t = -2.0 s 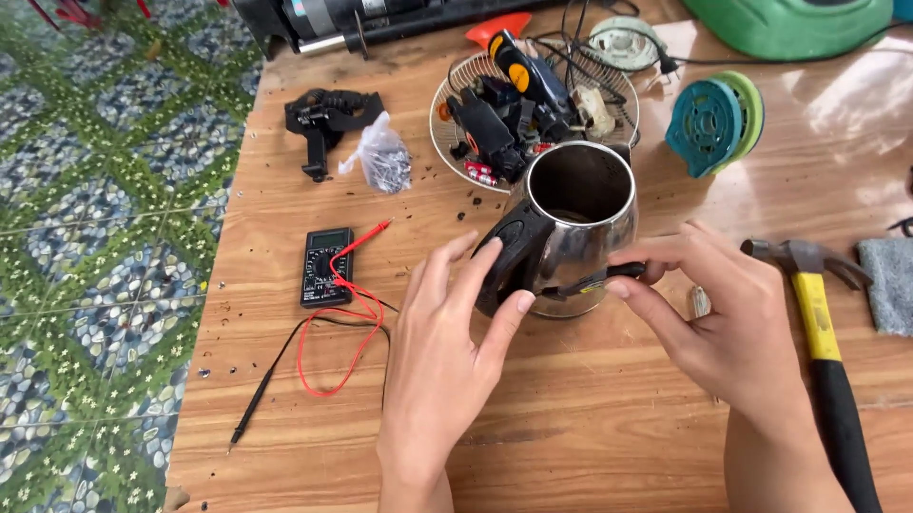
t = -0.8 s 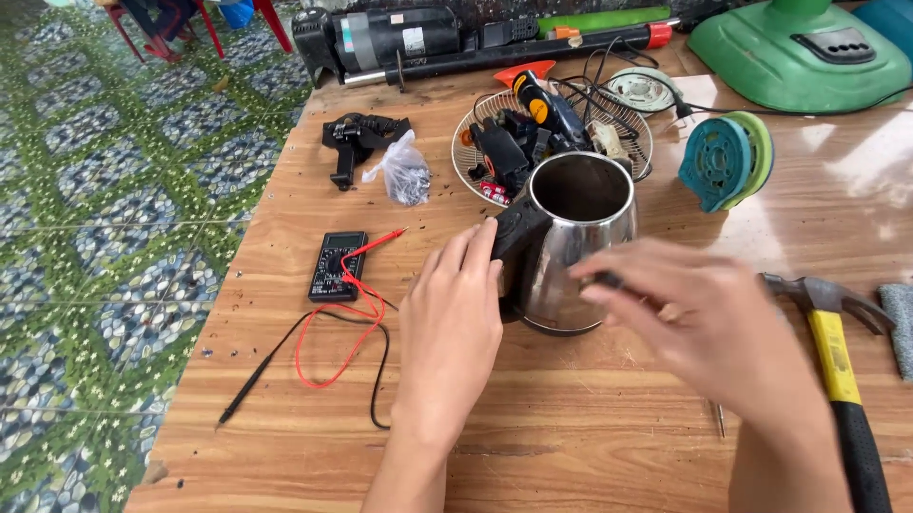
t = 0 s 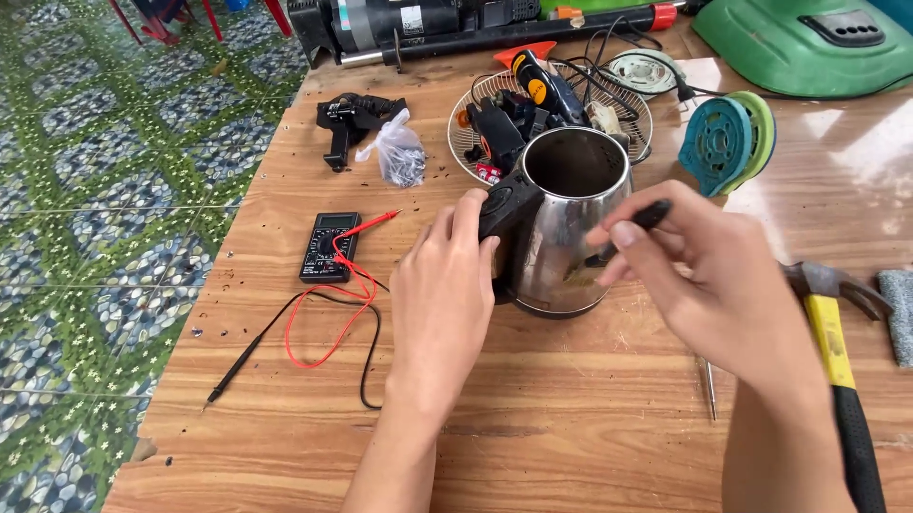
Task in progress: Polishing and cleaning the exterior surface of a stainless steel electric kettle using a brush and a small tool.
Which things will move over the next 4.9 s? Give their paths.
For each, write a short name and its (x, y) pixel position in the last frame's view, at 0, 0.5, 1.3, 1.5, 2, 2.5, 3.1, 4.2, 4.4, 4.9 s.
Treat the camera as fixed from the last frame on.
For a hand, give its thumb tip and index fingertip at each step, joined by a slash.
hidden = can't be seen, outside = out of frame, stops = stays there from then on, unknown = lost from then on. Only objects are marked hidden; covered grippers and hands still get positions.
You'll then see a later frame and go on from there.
small black-handled brush: (622, 239) (635, 237) (651, 228) (639, 234) (631, 230) (600, 244) (596, 244) (590, 252) (588, 252) (635, 228)
left hand: (490, 244)/(481, 202) (490, 246)/(494, 174) (482, 244)/(496, 195) (479, 248)/(500, 190) (478, 251)/(503, 192) (486, 246)/(502, 197) (489, 244)/(503, 195) (490, 245)/(503, 201) (488, 247)/(500, 207) (464, 263)/(506, 191)
right hand: (624, 236)/(614, 233) (637, 228)/(632, 234) (649, 220)/(640, 221) (635, 232)/(620, 230) (635, 223)/(630, 226) (593, 241)/(584, 232) (593, 242)/(585, 235) (583, 250)/(576, 243) (594, 245)/(581, 233) (626, 226)/(623, 220)

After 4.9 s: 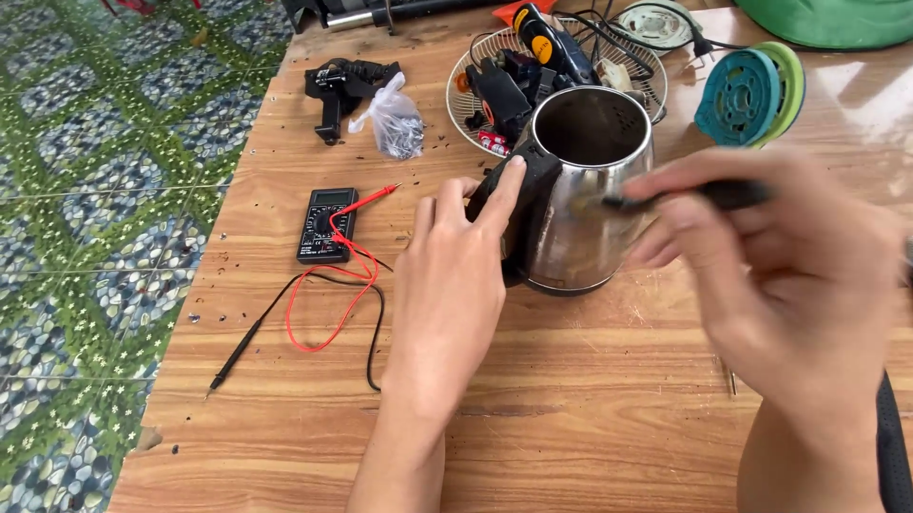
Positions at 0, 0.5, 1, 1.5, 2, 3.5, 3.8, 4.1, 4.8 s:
small black-handled brush: (666, 200) (676, 183) (667, 195) (659, 201) (642, 220) (636, 213) (635, 253) (595, 331) (590, 336)
left hand: (468, 241)/(513, 161) (487, 237)/(518, 153) (469, 227)/(504, 149) (532, 233)/(474, 168) (521, 219)/(471, 179) (509, 213)/(467, 206) (507, 212)/(464, 207) (507, 213)/(465, 214) (508, 215)/(465, 219)
right hand: (657, 197)/(652, 190) (669, 175)/(662, 176) (646, 196)/(640, 187) (662, 203)/(647, 198) (651, 215)/(631, 203) (612, 231)/(602, 230) (602, 266)/(591, 254) (596, 310)/(601, 287) (605, 319)/(610, 297)

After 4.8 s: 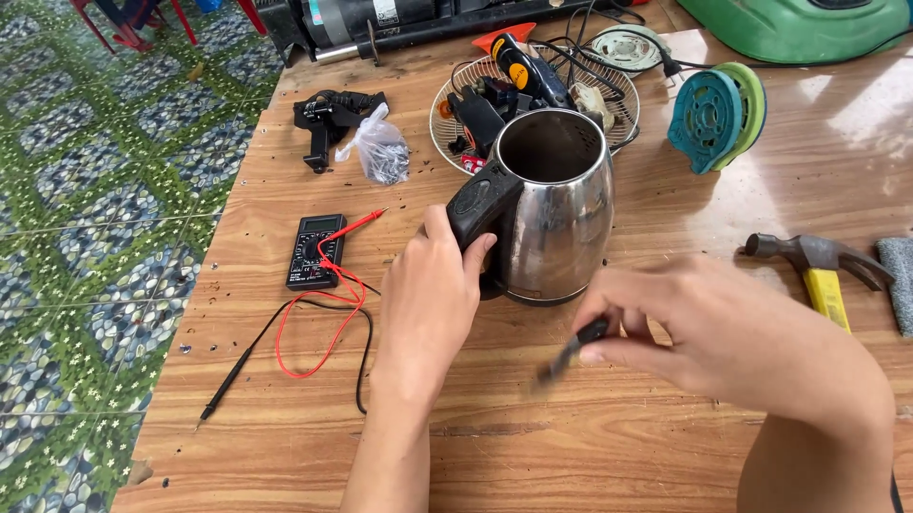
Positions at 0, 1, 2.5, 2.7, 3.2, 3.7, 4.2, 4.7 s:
small black-handled brush: (569, 351) (549, 313) (550, 326) (546, 361) (577, 284) (569, 299) (565, 334) (558, 367)
right hand: (582, 334)/(587, 312) (566, 320)/(576, 288) (565, 334)/(583, 309) (566, 339)/(579, 317) (565, 317)/(587, 300) (564, 326)/(588, 306) (577, 326)/(590, 308) (580, 344)/(601, 323)

